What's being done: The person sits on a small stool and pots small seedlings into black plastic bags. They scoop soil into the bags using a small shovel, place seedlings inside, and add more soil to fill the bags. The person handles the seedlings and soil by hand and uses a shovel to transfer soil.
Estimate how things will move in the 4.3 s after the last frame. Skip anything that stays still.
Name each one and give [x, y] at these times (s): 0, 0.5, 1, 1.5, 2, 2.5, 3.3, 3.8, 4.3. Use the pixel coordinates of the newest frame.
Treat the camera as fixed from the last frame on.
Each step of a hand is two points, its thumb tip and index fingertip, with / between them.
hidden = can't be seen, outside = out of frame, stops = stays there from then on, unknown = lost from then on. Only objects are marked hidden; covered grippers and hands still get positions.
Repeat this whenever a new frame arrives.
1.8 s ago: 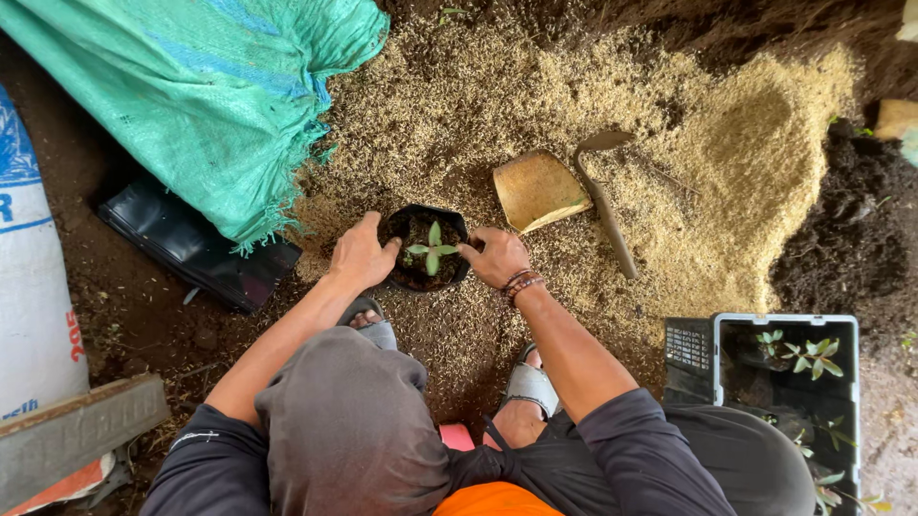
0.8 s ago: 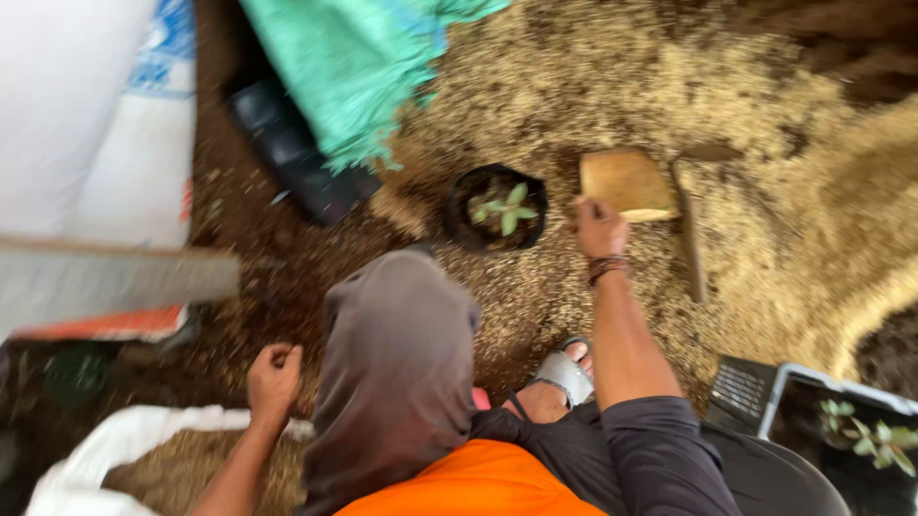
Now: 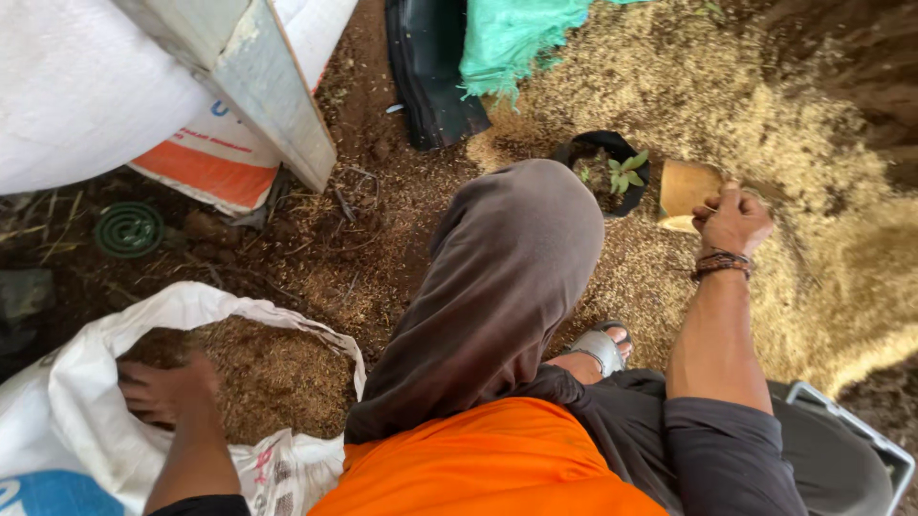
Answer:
yellowish cut plastic scoop: [691, 192] [691, 192] [691, 192] [691, 192] [691, 192] [691, 192] [691, 192] [691, 192] [707, 208]
black plastic bag with seedling: [602, 175] [602, 175] [602, 175] [602, 175] [602, 175] [602, 175] [609, 184] [621, 178] [617, 186]
left hand: [192, 352]/[117, 369] [307, 352]/[257, 353] [287, 348]/[250, 350] [375, 218]/[372, 210] [630, 127]/[633, 121] [625, 163]/[630, 136] [613, 183]/[601, 170] [614, 184]/[613, 163] [609, 187]/[609, 172]
right hand: [737, 182]/[722, 192] [723, 196]/[712, 201] [634, 201]/[653, 190] [630, 177]/[635, 176] [638, 180]/[641, 176] [647, 179]/[648, 173] [638, 165]/[626, 154] [695, 190]/[698, 194] [691, 226]/[693, 239]

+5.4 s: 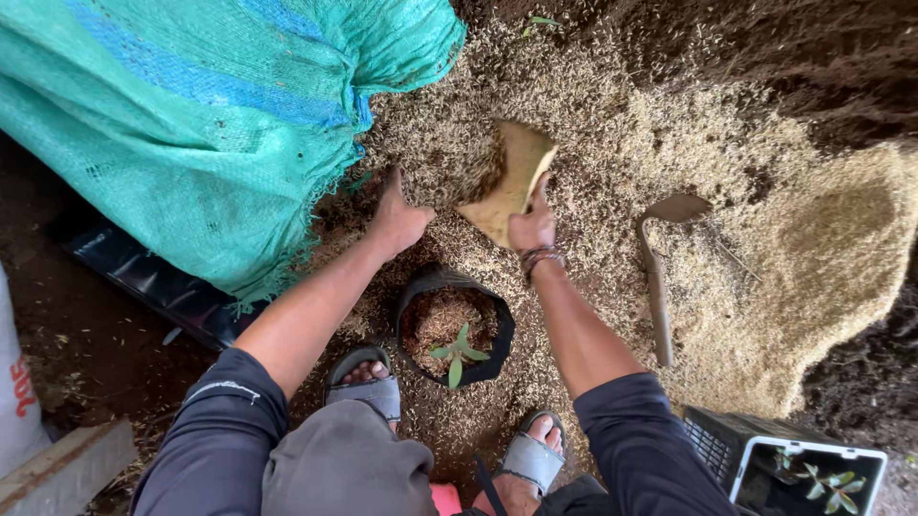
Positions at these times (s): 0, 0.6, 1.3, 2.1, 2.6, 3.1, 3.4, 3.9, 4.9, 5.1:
yellowish cut plastic scoop: [512, 182] [546, 223] [537, 285] [521, 200] [500, 175] [537, 251] [582, 193] [512, 195] stops
black plastic bag with seedling: [453, 328] [453, 328] [457, 326] [470, 315] [470, 315] [470, 315] [470, 315] [454, 309] [456, 305] [464, 305]
left hand: [432, 215]/[398, 163] [441, 271]/[450, 224] [437, 277]/[462, 254] [455, 337]/[458, 291] [447, 344]/[450, 305] [436, 324]/[444, 266] [421, 345]/[443, 294] [411, 343]/[398, 332] [419, 334]/[410, 359] [416, 318]/[407, 326]
right hand: [523, 224]/[549, 171] [551, 270]/[550, 250] [585, 339]/[601, 290] [531, 251]/[571, 217] [512, 223]/[515, 215] [569, 318]/[593, 251] [587, 278]/[642, 220] [497, 335]/[479, 305] [452, 362]/[459, 352] [433, 358]/[436, 331]

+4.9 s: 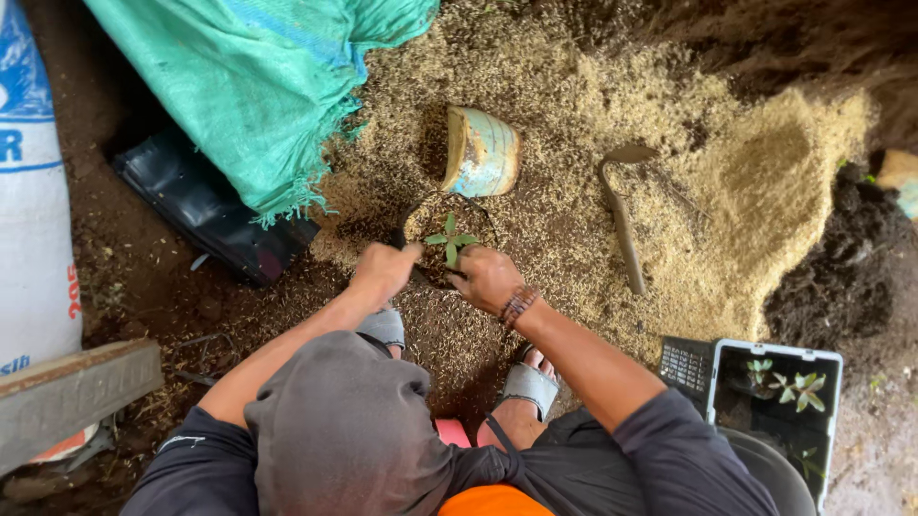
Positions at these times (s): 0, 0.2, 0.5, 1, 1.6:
left hand: [419, 252]/[411, 276] [415, 240]/[407, 252] [418, 245]/[411, 254] [443, 193]/[443, 183] [486, 212]/[486, 208]
right hand: [449, 272]/[454, 267] [433, 264]/[434, 244] [434, 262]/[431, 263] [473, 215]/[458, 194] [492, 247]/[495, 223]

